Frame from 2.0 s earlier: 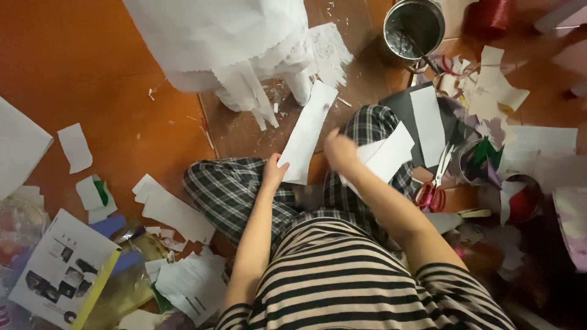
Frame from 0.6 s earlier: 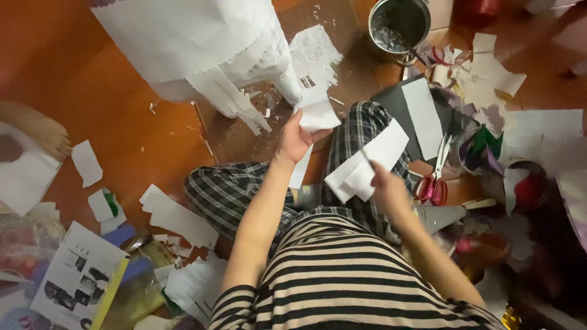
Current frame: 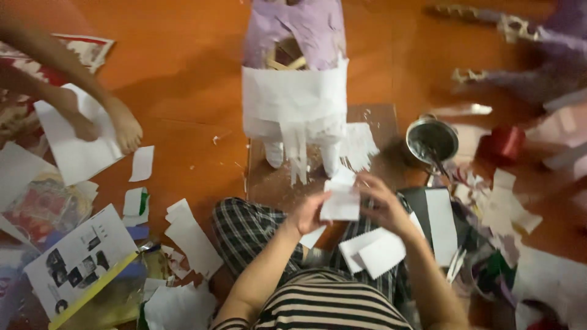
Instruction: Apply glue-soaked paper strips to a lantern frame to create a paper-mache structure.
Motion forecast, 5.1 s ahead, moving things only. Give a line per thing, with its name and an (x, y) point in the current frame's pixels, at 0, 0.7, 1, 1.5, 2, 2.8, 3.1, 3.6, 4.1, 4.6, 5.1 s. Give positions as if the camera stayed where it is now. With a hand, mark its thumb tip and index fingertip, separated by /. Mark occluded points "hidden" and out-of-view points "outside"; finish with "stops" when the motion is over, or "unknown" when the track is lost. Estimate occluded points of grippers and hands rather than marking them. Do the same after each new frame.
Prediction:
white zigzag-edged paper strip: (341, 200) (319, 179) (301, 120) (297, 84) (308, 91) (302, 92) (299, 86) (287, 94) (276, 82) stops
white zigzag-edged paper strip: (315, 235) (315, 235) (315, 235) (315, 235) (315, 235) (315, 235) (315, 235) (315, 235) (315, 235) (315, 235) (335, 191)
long dark glue brush: (437, 163) (437, 163) (437, 163) (437, 163) (437, 163) (437, 163) (437, 163) (437, 163) (431, 157) (427, 153) (412, 169)
left hand: (324, 191)/(338, 194) (271, 172)/(270, 170) (197, 125)/(200, 123) (193, 64)/(199, 94) (227, 77)/(222, 102) (253, 88)/(257, 92) (229, 86)/(235, 74) (236, 98)/(246, 87) (239, 167)/(241, 165) (299, 234)/(283, 220) (292, 229)/(288, 227)
right hand: (357, 209)/(355, 187) (363, 198)/(360, 192) (420, 114)/(415, 119) (401, 79)/(388, 90) (386, 90)/(377, 97) (360, 91)/(358, 80) (365, 90)/(371, 67) (343, 106)/(340, 78) (377, 141)/(381, 135) (420, 171)/(428, 162) (412, 184)/(410, 179)

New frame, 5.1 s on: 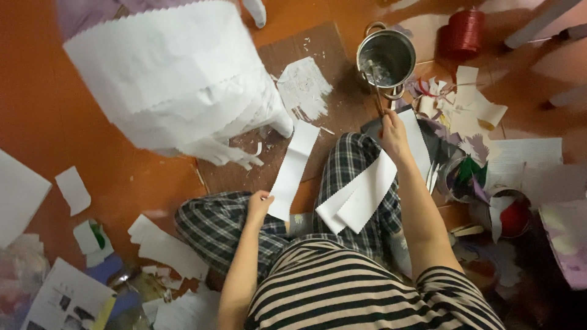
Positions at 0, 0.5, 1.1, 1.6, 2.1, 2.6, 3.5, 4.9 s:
white zigzag-edged paper strip: (293, 169) (257, 171) (258, 179) (251, 167) (257, 163) (253, 161) (258, 187) (251, 195)
long dark glue brush: (379, 99) (372, 98) (312, 155) (270, 193) (323, 141) (376, 88) stops
left hand: (274, 195)/(270, 194) (259, 190)/(262, 185) (270, 194)/(273, 189) (256, 176)/(264, 172) (257, 166)/(270, 159) (259, 178)/(272, 177) (196, 199)/(171, 183) (97, 192)/(51, 194)
right hand: (382, 115)/(380, 109) (381, 124)/(374, 127) (280, 179)/(277, 155) (304, 215)/(295, 197) (347, 164)/(345, 154) (327, 117)/(320, 94) (301, 172)/(296, 170) (281, 166)/(276, 163)

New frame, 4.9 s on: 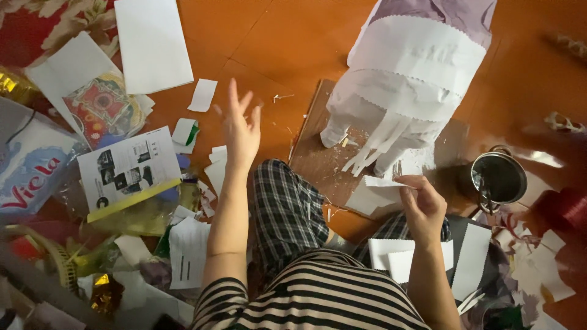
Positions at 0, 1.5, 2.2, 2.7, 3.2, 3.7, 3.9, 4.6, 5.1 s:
white zigzag-edged paper strip: (378, 190) (357, 195) (390, 199) (426, 109) outside (444, 23) (442, 26) (440, 41) (420, 45)
left hand: (260, 107)/(239, 85) (250, 151)/(247, 139) (391, 186)/(400, 176) (406, 54)/(404, 47) outside outside/(320, 4) (335, 2)/(322, 18) (341, 17)/(329, 30) (352, 42)/(342, 50)
right hand: (402, 187)/(399, 183) (379, 188)/(377, 184) (404, 185)/(403, 184) (461, 175)/(459, 169) outside (569, 42)/(541, 62) (551, 50)/(526, 65) (543, 62)/(523, 75) (485, 76)/(466, 82)

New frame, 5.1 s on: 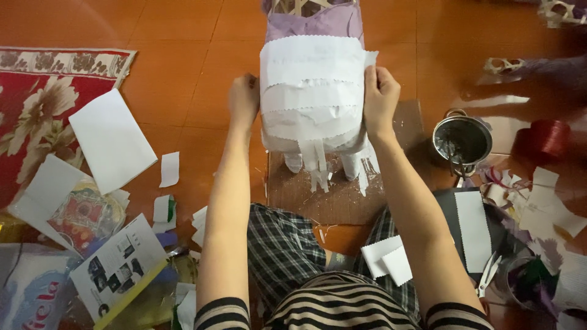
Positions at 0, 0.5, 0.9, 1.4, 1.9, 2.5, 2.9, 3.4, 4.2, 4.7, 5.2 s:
white zigzag-edged paper strip: (314, 60) (313, 58) (312, 53) (309, 57) (311, 56) (299, 61) hidden hidden hidden hidden hidden
folded bunch of white paper strips: (388, 259) (388, 259) (388, 259) (388, 259) (388, 259) (388, 259) (388, 259) (383, 228) (388, 231) (389, 228) (373, 235)
left hand: (261, 77)/(258, 86) (267, 74)/(271, 77) (240, 56)/(247, 51) (257, 55)/(266, 54) (258, 54)/(265, 48) (243, 80)/(264, 85) (222, 116)/(230, 116) (308, 218)/(311, 213) (341, 238)/(343, 237) (346, 241)/(350, 233) (338, 233)/(341, 226)
right hand: (370, 66)/(361, 76) (370, 71)/(367, 66) (376, 73)/(373, 52) (366, 79)/(361, 57) (367, 80)/(361, 52) (359, 85)/(358, 56) (362, 97)/(349, 98) (390, 234)/(386, 222) (369, 242)/(377, 238) (354, 230)/(352, 217) (359, 230)/(357, 223)

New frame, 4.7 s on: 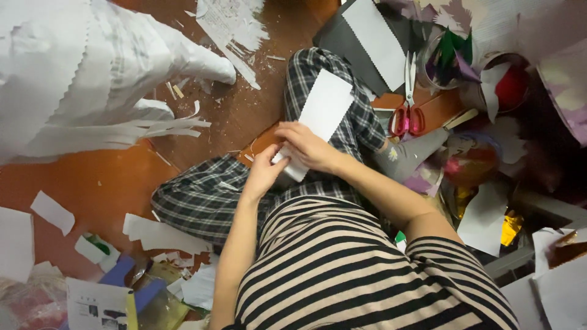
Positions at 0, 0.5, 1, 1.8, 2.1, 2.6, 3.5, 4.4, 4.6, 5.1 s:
white zigzag-edged paper strip: (168, 236) (168, 236) (168, 236) (168, 236) (168, 236) (168, 236) (168, 236) (168, 236) (100, 287) (111, 287)
folded bunch of white paper strips: (319, 117) (306, 138) (307, 158) (315, 153) (303, 148) (298, 144) (357, 39) (384, 29) stops
left hand: (289, 158)/(289, 144) (275, 160)/(275, 148) (270, 153)/(271, 144) (274, 153)/(267, 150) (253, 144)/(250, 141) (249, 143)/(243, 138) (156, 217)/(150, 216) (155, 240)/(147, 240) (129, 237)/(126, 243) (147, 237)/(146, 236)
right hand: (287, 148)/(277, 134) (292, 141)/(287, 134) (308, 144)/(306, 140) (319, 140)/(318, 133) (331, 136)/(327, 125) (330, 129)/(330, 120) (359, 60)/(365, 46) (291, 94)/(292, 92) (288, 92)/(289, 89) (286, 88)/(289, 84)

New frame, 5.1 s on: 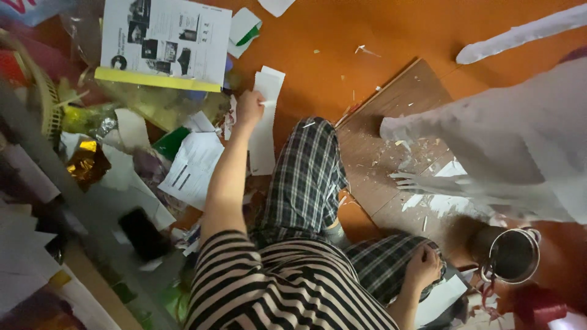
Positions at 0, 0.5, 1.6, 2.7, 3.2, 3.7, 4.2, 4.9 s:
white zigzag-edged paper strip: (266, 115) (359, 177) (498, 300) outside outside outside (461, 298) (410, 261)
left hand: (260, 101)/(260, 99) (341, 168)/(342, 163) (446, 241)/(447, 240) outside outside outside (456, 253)/(512, 258) (412, 235)/(407, 234)
right hand: (422, 245)/(423, 246) (378, 201)/(387, 185) (518, 272)/(510, 250) (576, 295)/outside outside (583, 281)/outside (460, 272)/(470, 261) (419, 238)/(418, 233)

